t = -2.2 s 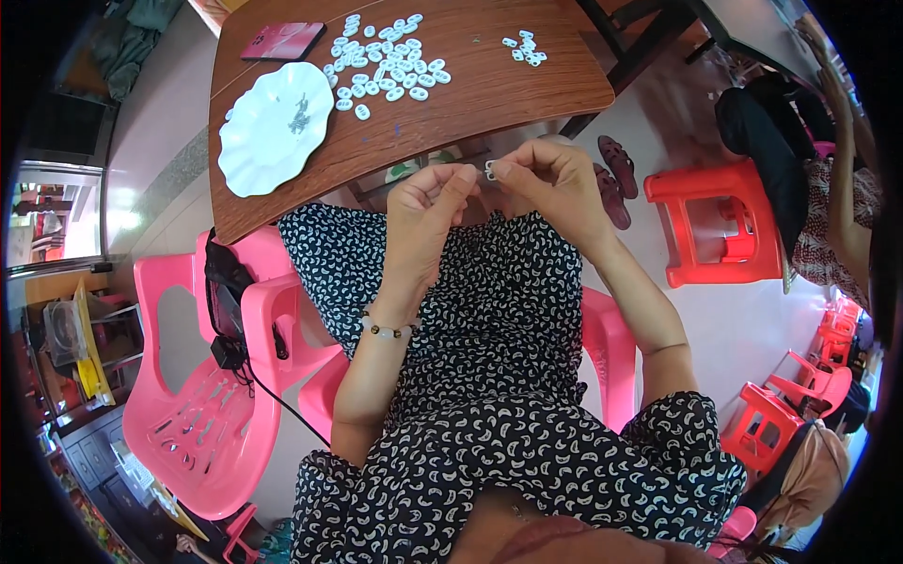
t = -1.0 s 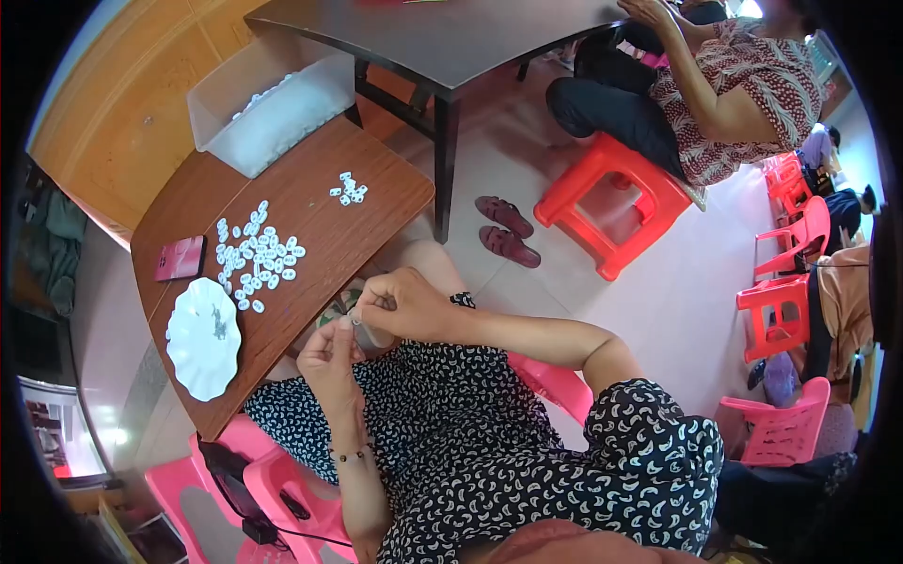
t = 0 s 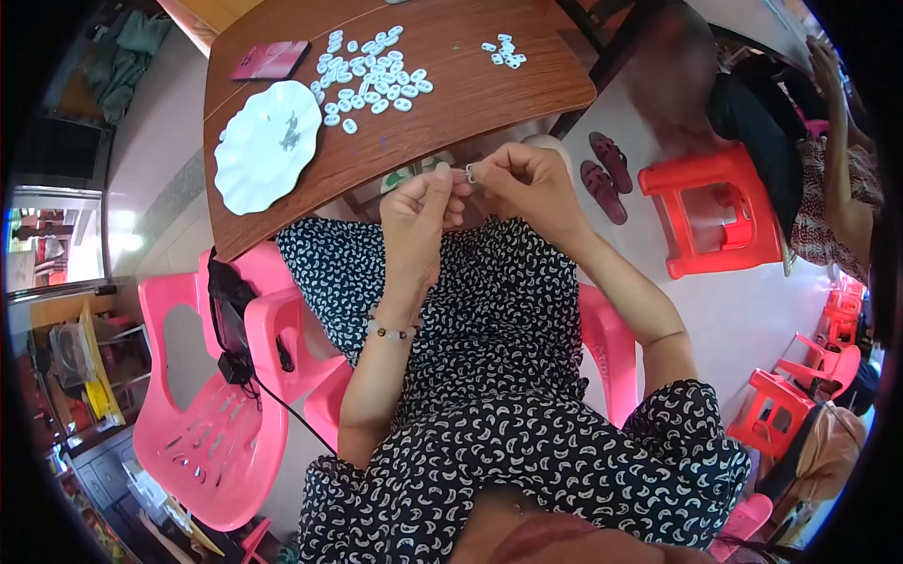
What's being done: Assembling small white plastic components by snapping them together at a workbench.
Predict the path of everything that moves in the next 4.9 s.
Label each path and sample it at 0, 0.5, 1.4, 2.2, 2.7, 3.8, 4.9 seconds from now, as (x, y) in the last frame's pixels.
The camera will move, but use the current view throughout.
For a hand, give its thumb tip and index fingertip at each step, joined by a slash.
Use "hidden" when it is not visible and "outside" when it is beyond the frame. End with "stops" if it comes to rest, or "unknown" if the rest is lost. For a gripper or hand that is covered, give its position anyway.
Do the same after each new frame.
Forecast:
small white square plastic insert: (470, 173) (470, 180) (493, 167) (502, 172) (497, 177) (497, 180) (492, 184)
tiny metal spring: (459, 171) (463, 181) (483, 168) (493, 174) (488, 180) stops
left hand: (444, 169)/(466, 176) (455, 181)/(462, 183) (326, 74)/(334, 69) (319, 40)/(326, 36) (324, 63)/(330, 63) (337, 73)/(336, 70) (357, 84)/(348, 77)
right hand: (481, 170)/(484, 183) (478, 178)/(480, 189) (500, 163)/(499, 177) (507, 165)/(506, 176) (503, 169)/(503, 182) (503, 174)/(502, 186) (497, 178)/(499, 190)

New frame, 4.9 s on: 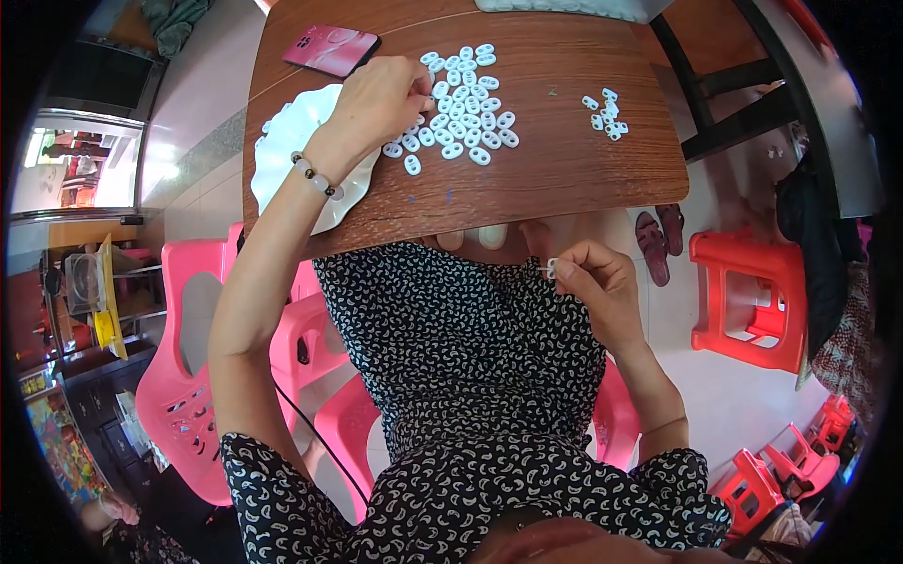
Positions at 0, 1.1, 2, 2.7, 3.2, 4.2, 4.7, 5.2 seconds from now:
small white square plastic insert: (552, 268) (582, 232) (573, 234) (571, 229) (566, 220) (555, 228) (547, 230) (543, 246)
white oval two-hole plastic shell: (412, 165) (412, 165) (412, 165) (412, 165) (412, 165) (414, 163) (426, 170) (464, 211)
small white square plastic insert: hidden (537, 252) hidden (562, 270) (542, 236) (503, 175) stops
tiny metal spring: (543, 268) (573, 227) (561, 230) (560, 222) (555, 214) (546, 222) (538, 228) (533, 246)
left hand: (426, 102)/(417, 90) (523, 242)/(529, 232) (555, 278)/(558, 265) (549, 273)/(561, 259) (512, 182)/(504, 180) (425, 170)/(407, 159) (430, 179)/(423, 160) (450, 211)/(464, 195)
right hand: (558, 265)/(557, 275) (596, 230)/(585, 232) (577, 244)/(577, 238) (579, 237)/(575, 234) (574, 224)/(568, 230) (562, 231)/(558, 236) (555, 234)/(552, 239) (554, 247)/(548, 253)

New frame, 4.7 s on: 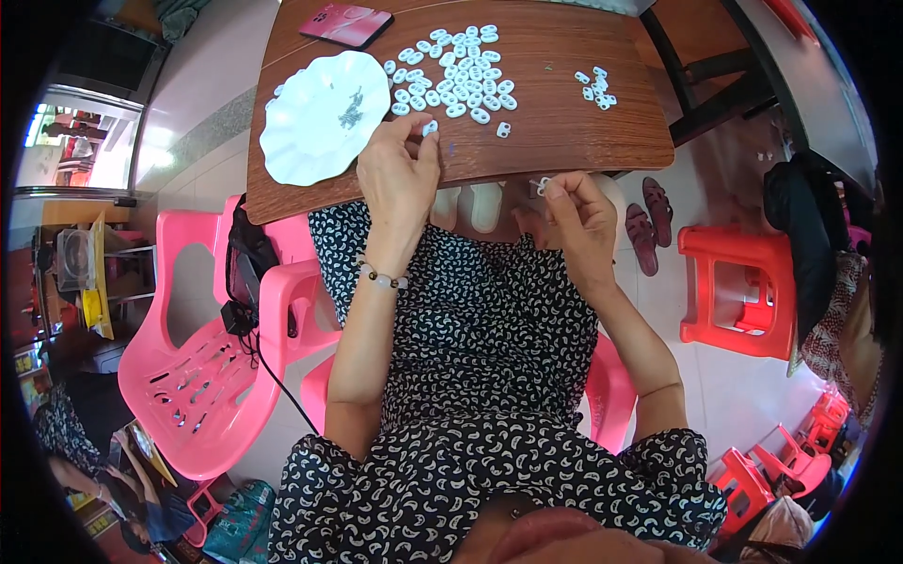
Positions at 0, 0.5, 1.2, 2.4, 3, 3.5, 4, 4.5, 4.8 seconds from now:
small white square plastic insert: (543, 186) (540, 195) (533, 205) (537, 241) (540, 246) (542, 251) (543, 259) (532, 229) (531, 230)
white oval two-hole plastic shell: (430, 128) (466, 160) (507, 198) (527, 232) (533, 241) (539, 249) (541, 256) (528, 226) (526, 227)
tiny metal spring: (535, 183) (530, 195) (523, 204) hidden hidden hidden hidden hidden hidden
left hand: (433, 139)/(427, 122) (452, 161)/(465, 151) (494, 199)/(505, 189) (506, 229)/(519, 226) (518, 234)/(528, 238) (519, 246)/(530, 245) (517, 252)/(528, 254) (506, 221)/(521, 231) (506, 222)/(520, 228)
right hand: (550, 189)/(547, 195) (550, 196)/(544, 203) (540, 205)/(542, 212) (545, 256)/(510, 211) (541, 261)/(512, 214) (543, 278)/(509, 229) (533, 280)/(512, 234) (538, 242)/(503, 212) (547, 240)/(503, 203)

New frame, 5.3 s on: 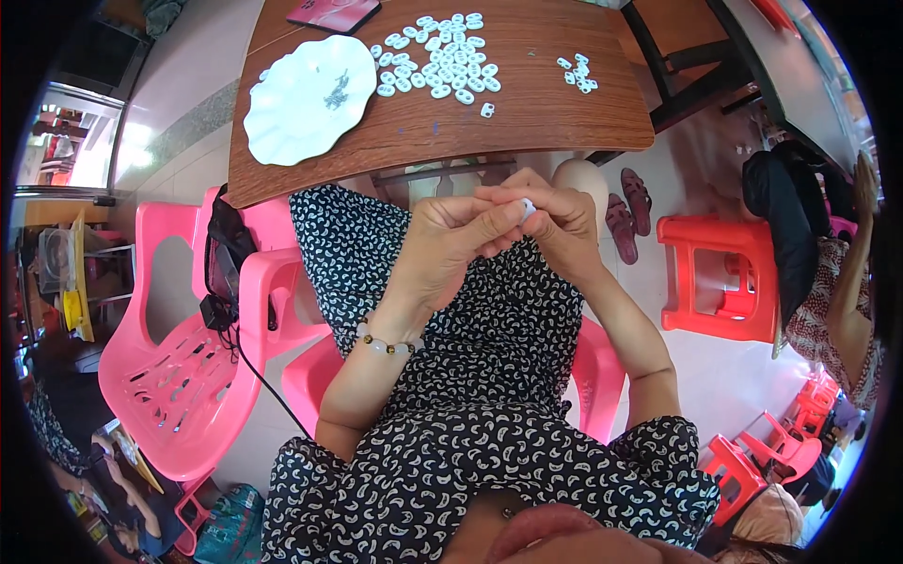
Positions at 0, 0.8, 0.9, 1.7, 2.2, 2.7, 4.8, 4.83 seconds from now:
small white square plastic insert: (528, 210) (490, 161) (486, 155) hidden hidden hidden hidden hidden
white oval two-hole plastic shell: (526, 207) (488, 160) (484, 153) hidden hidden hidden hidden hidden
small white square plastic insert: (487, 110) (487, 110) (487, 110) (487, 110) (487, 111) (506, 103) hidden hidden
left hand: (512, 208)/(520, 216) (470, 161)/(487, 170) (463, 153)/(482, 163) (410, 133)/(428, 140) (423, 131)/(438, 139) (433, 130)/(449, 140) (469, 141)/(467, 122) (468, 141)/(467, 123)
right hand: (530, 224)/(491, 193) (489, 173)/(480, 151) (488, 165)/(479, 148) outside (501, 108)/(493, 101) (511, 106)/(513, 97) (583, 26)/(574, 18) (581, 27)/(573, 20)

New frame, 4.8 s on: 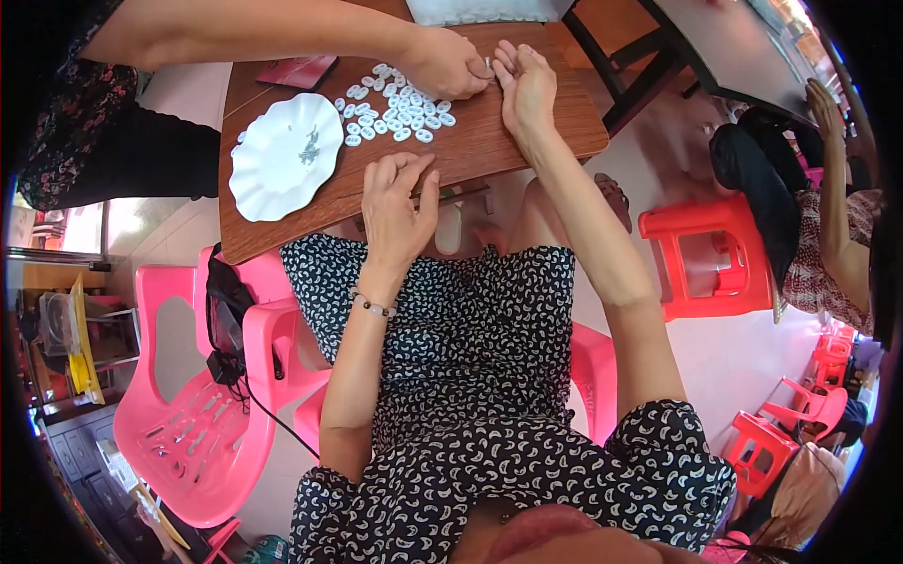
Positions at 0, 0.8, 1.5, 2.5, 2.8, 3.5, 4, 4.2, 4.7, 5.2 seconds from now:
white oval two-hole plastic shell: hidden hidden hidden hidden hidden hidden (420, 112) (433, 136) (437, 158) hidden
small white square plastic insert: hidden hidden hidden hidden (476, 117) (511, 114) (489, 132) (478, 142) (463, 156) (395, 157)
pile of white oval plastic shells: (401, 109) (401, 109) (401, 109) (416, 96) stops
left hand: (434, 177)/(430, 160) (427, 178)/(425, 162) (427, 179)/(427, 165) (427, 180)/(428, 167) (439, 149)/(436, 142) (475, 116)/(470, 110) (410, 112)/(420, 113) (418, 140)/(427, 135) (425, 156)/(434, 160) (395, 154)/(391, 155)
right hand: (524, 48)/(516, 42) (521, 34)/(512, 30) (538, 11)/(527, 13) (455, 52)/(445, 55) (479, 35)/(472, 38) (509, 119)/(510, 119) (485, 150)/(478, 136) (474, 148)/(469, 132) (462, 164)/(457, 145) (444, 139)/(440, 129)

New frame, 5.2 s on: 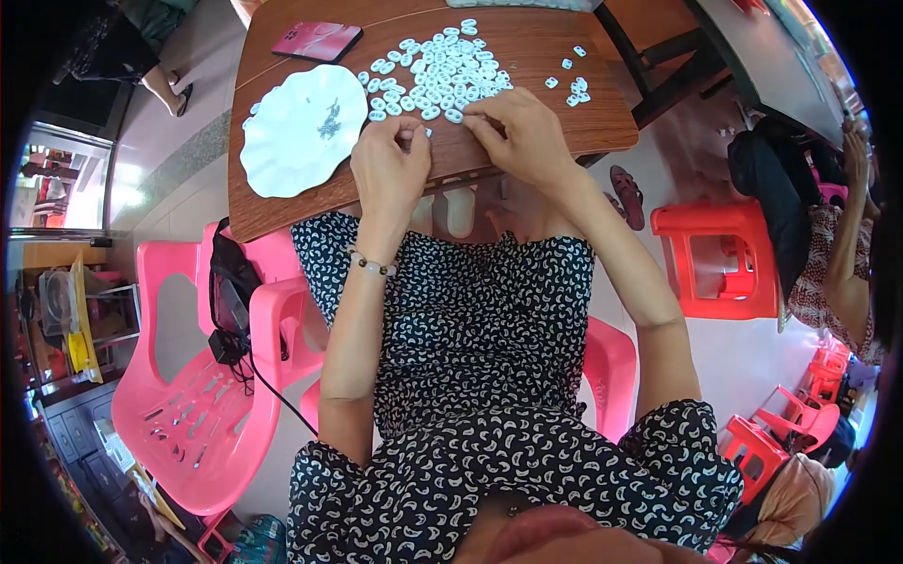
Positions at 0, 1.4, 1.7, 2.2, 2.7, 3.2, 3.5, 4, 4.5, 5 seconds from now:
white oval two-hole plastic shell: hidden (443, 137) (436, 153) (409, 168) (398, 161) (395, 162) (355, 162) (285, 150) (290, 163) hidden
small white square plastic insert: hidden (508, 90) (508, 90) (525, 95) (451, 124) (441, 103) hidden hidden hidden hidden
left hand: (423, 132)/(418, 133) (432, 136)/(440, 130) (421, 154)/(437, 148) (400, 163)/(410, 153) (385, 159)/(396, 153) (386, 158)/(396, 148) (343, 157)/(358, 145) (277, 151)/(280, 143) (276, 160)/(282, 149) (369, 142)/(382, 135)
right hand: (476, 121)/(473, 110) (468, 138)/(453, 133) (500, 122)/(486, 113) (523, 94)/(520, 91) (448, 128)/(442, 118) (448, 102)/(438, 89) (368, 99)/(364, 94) (310, 97)/(320, 90) (310, 103)/(323, 87) (378, 124)/(385, 128)

